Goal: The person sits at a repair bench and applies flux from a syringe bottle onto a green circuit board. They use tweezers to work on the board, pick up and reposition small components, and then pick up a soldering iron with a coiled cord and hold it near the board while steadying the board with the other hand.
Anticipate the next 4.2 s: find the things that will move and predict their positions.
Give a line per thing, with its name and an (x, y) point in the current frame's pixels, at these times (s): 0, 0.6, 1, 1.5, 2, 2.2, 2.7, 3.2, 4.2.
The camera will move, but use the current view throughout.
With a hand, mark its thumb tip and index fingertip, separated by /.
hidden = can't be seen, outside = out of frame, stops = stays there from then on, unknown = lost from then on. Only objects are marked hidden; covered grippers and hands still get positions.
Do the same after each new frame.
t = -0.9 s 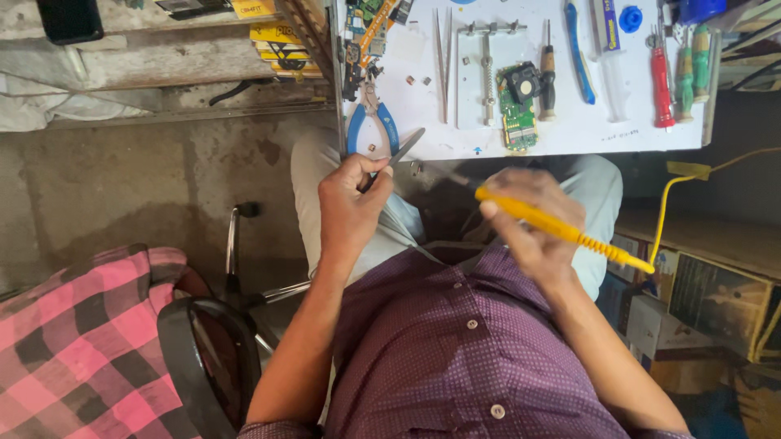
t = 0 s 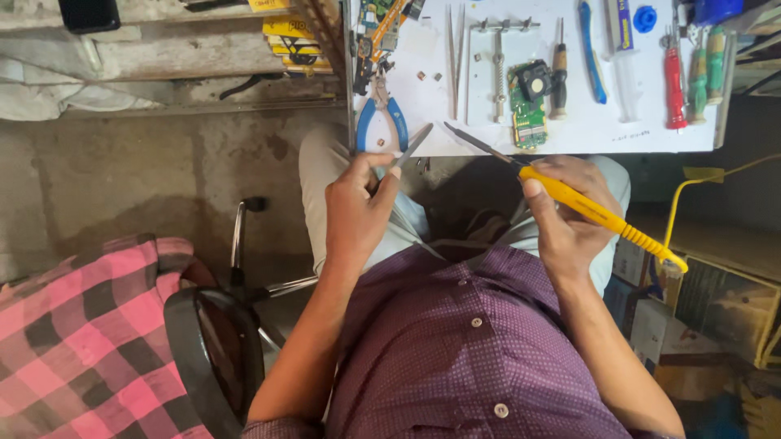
yellow soldering iron: (564, 195) (552, 203) (531, 203) (526, 201) (536, 198) (528, 209) (537, 197) stops
right hand: (528, 181)/(539, 173) (517, 196)/(528, 184) (497, 192)/(506, 179) (489, 197)/(498, 182) (500, 191)/(509, 178) (496, 194)/(505, 180) (495, 191)/(504, 177) (497, 188)/(504, 175) (504, 186)/(511, 173)

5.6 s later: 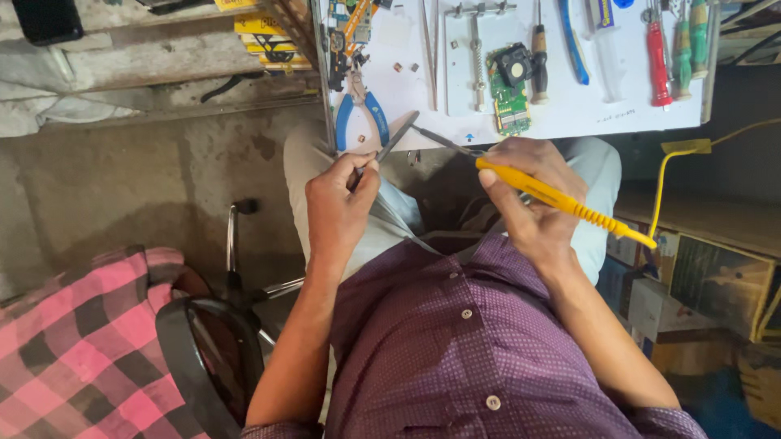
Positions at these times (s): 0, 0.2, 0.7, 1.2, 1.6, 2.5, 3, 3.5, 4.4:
yellow soldering iron: (522, 182) (524, 186) (634, 173) (710, 155) (685, 172) (675, 191) (666, 188) (658, 184) (696, 171)
flat metal file: (389, 146) (390, 145) (399, 150) (383, 42) (385, 38) stops
left hand: (374, 166)/(371, 158) (373, 165)/(372, 159) (388, 169)/(384, 172) (379, 68)/(372, 78) (388, 69)/(377, 78) (383, 73)/(378, 84) (393, 83)/(386, 90) (426, 101)/(418, 106) (472, 120)/(470, 92)
right hand: (479, 185)/(485, 170) (478, 182)/(484, 168) (604, 164)/(635, 151) (734, 162)/(719, 154) (707, 168)/(694, 165) (694, 180)/(680, 177) (685, 176)/(670, 175) (678, 174)/(664, 173) (679, 165)/(692, 157)

